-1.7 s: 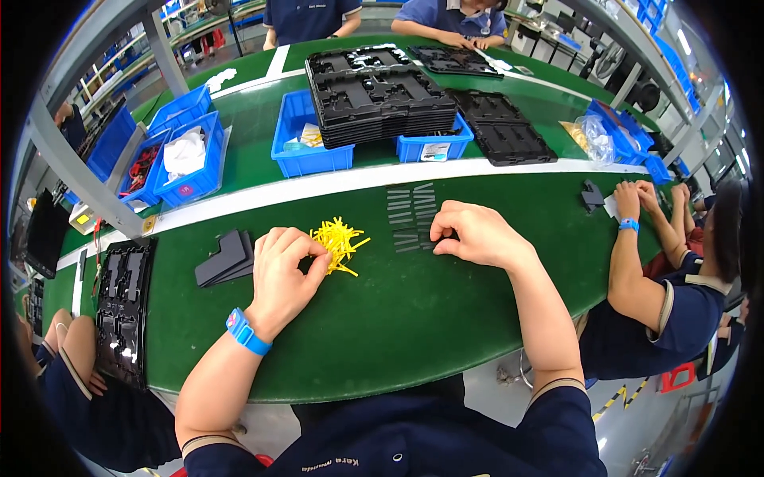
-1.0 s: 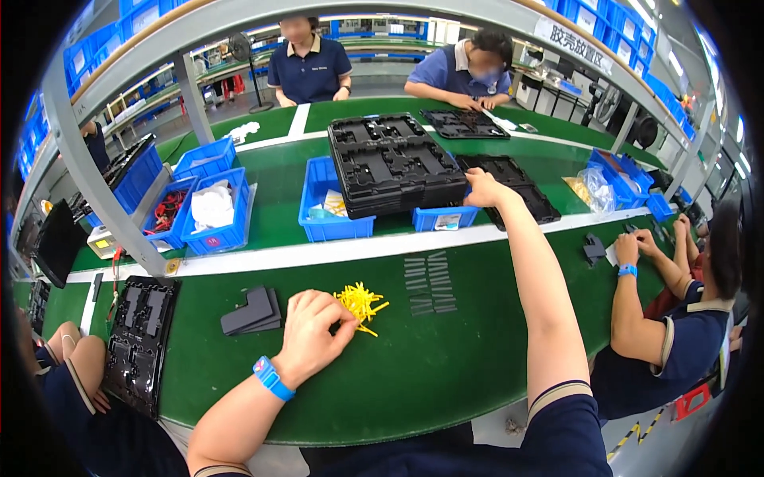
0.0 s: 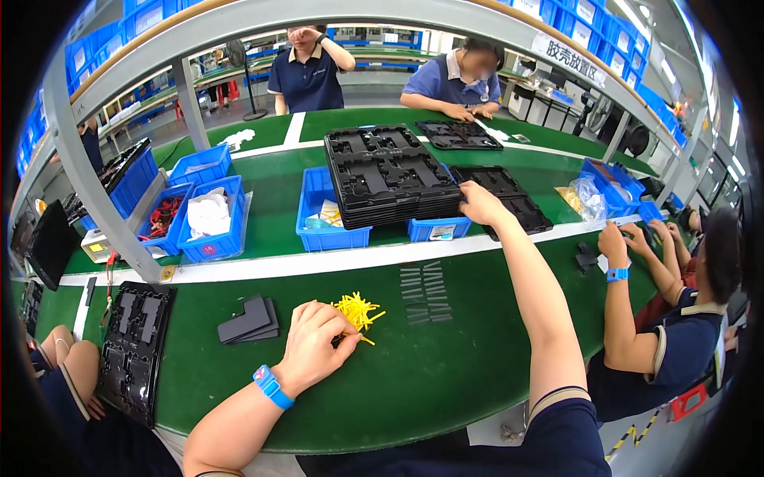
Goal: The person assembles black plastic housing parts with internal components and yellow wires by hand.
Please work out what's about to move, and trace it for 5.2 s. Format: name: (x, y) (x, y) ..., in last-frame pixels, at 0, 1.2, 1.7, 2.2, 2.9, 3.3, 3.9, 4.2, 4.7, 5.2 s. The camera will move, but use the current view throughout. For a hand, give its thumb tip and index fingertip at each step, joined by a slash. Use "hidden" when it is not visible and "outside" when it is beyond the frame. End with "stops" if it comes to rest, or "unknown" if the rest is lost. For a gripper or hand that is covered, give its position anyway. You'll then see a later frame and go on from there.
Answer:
thin dark adhesive strip: hidden hidden (476, 317) (465, 336) (433, 314) (402, 338) (383, 341) stops
right hand: (458, 207)/(457, 198) (485, 319)/(485, 314) (480, 327)/(474, 320) (473, 338)/(467, 331) (432, 323)/(430, 313) (400, 343)/(391, 340) (393, 344)/(380, 339) (391, 350)/(381, 333) (391, 357)/(388, 346) (391, 348)/(391, 342)

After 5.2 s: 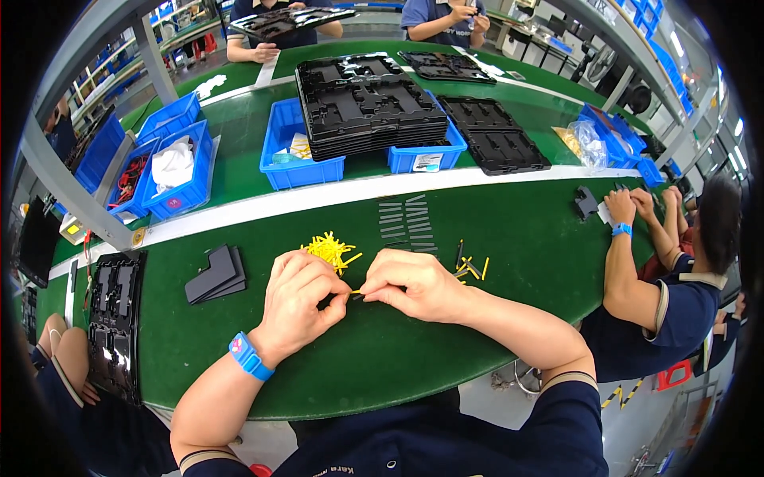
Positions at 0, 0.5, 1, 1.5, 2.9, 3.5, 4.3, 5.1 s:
thin dark adhesive strip: (359, 296) (449, 177) (433, 195) stops
thin dark adhesive strip: hidden hidden hidden (458, 265) (391, 283) (372, 299) (414, 211) (435, 198)
left hand: (338, 293)/(340, 291) (316, 268)/(312, 267) (318, 272)/(313, 272) (320, 275)/(315, 275) (346, 304)/(353, 294) (359, 305)/(362, 297) (323, 279)/(324, 279) (318, 271)/(315, 271)
right hand: (369, 296)/(369, 289) (453, 181)/(454, 176) (441, 194)/(442, 190) (453, 259)/(473, 254) (402, 290)/(400, 280) (381, 305)/(381, 295) (414, 222)/(418, 217) (441, 199)/(442, 195)

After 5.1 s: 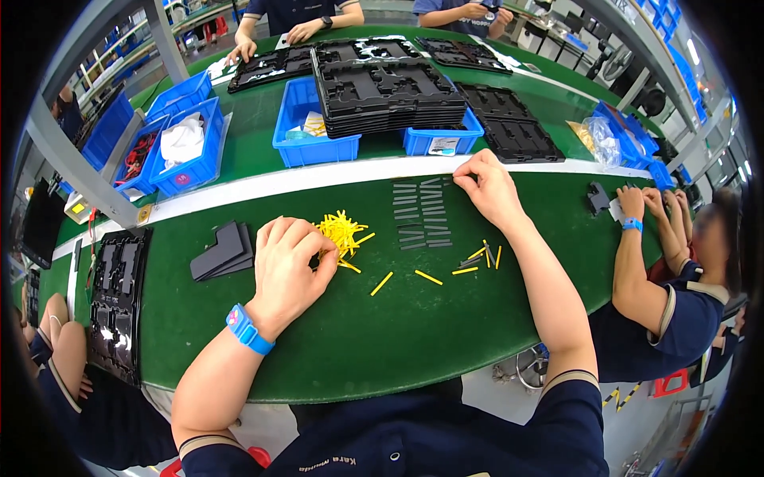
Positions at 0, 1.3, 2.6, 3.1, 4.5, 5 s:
thin dark adhesive strip: hidden (373, 275) (453, 189) stops
thin dark adhesive strip: (381, 284) (381, 284) (380, 286) (379, 250) (430, 185) (453, 196)
left hand: (328, 251)/(325, 250) (356, 280)/(358, 276) (337, 255)/(335, 255) (350, 271)/(349, 269) (330, 254)/(328, 254) (329, 252)/(324, 252)
right hand: (456, 184)/(457, 180) (389, 280)/(383, 273) (398, 282)/(395, 273) (402, 268)/(380, 255) (436, 196)/(435, 192) (459, 196)/(460, 192)

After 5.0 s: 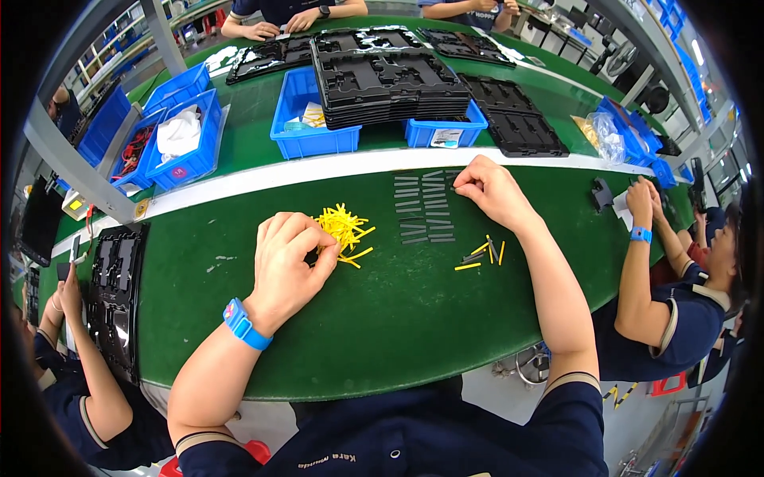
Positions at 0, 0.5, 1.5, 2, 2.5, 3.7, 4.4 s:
thin dark adhesive strip: hidden (486, 246) (376, 270) (456, 182) (457, 196) stops
thin dark adhesive strip: hidden hidden hidden hidden hidden (388, 261) (437, 192)
left hand: (329, 247)/(324, 246) (332, 249)/(328, 249) (360, 273)/(362, 269) (326, 244)/(324, 243) unknown
right hand: (461, 189)/(463, 186) (487, 253)/(497, 243) (388, 272)/(384, 266) (464, 182)/(464, 179) (466, 195)/(469, 191) (402, 261)/(394, 252) (439, 200)/(438, 194)

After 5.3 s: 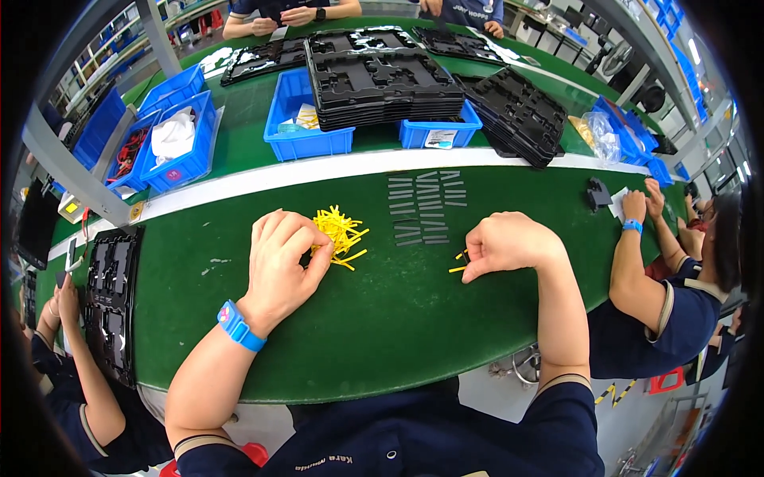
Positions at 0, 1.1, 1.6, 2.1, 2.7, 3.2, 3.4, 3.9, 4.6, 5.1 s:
thin dark adhesive strip: (466, 259) (391, 266) (372, 266) (367, 274) (453, 208) stops
thin dark adhesive strip: (495, 243) (495, 243) (495, 243) (495, 243) (495, 243) (495, 244) (488, 242) (379, 266) (386, 260) (460, 216)
left hand: (322, 245)/(319, 245) (350, 271)/(349, 266) (352, 277)/(357, 265) (343, 271)/(349, 268) (316, 246)/(314, 246) (321, 248)/(317, 250) (323, 250)/(319, 251) (355, 275)/(360, 264) (348, 273)/(349, 272) (319, 248)/(315, 251)
right hand: (467, 276)/(484, 261) (402, 272)/(380, 263) (387, 269)/(381, 262) (381, 275)/(384, 266) (456, 206)/(460, 204) (500, 246)/(490, 239) (491, 245)/(490, 238) (395, 266)/(397, 259) (396, 256)/(400, 249) (464, 215)/(467, 209)

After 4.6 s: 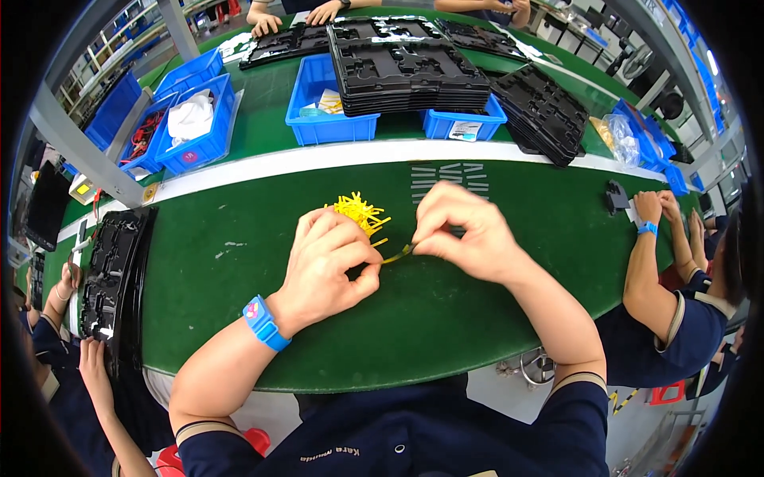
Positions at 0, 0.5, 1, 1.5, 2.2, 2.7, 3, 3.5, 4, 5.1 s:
thin dark adhesive strip: (408, 249) (480, 210) hidden hidden (479, 212) stops
thin dark adhesive strip: (485, 244) (485, 244) (481, 248) (450, 254) (400, 273) (420, 226) (482, 212) (482, 215) stops
thin dark adhesive strip: hidden hidden hidden hidden hidden (397, 275) (397, 275) (397, 275) (400, 268) (389, 262)
left hand: (365, 261)/(367, 261) (337, 236)/(333, 238) (338, 238)/(334, 239) (353, 249)/(349, 248) (384, 276)/(386, 270) (362, 261)/(365, 260) (332, 232)/(328, 234) (344, 237)/(337, 236) (353, 247)/(349, 245) (366, 266)/(371, 260)
right hand: (416, 247)/(420, 240) (484, 209)/(487, 203) (488, 252)/(490, 240) (461, 257)/(461, 250) (414, 270)/(417, 263) (426, 227)/(431, 224) (488, 207)/(493, 203) (428, 247)/(430, 238) (411, 263)/(413, 257) (399, 267)/(402, 256)

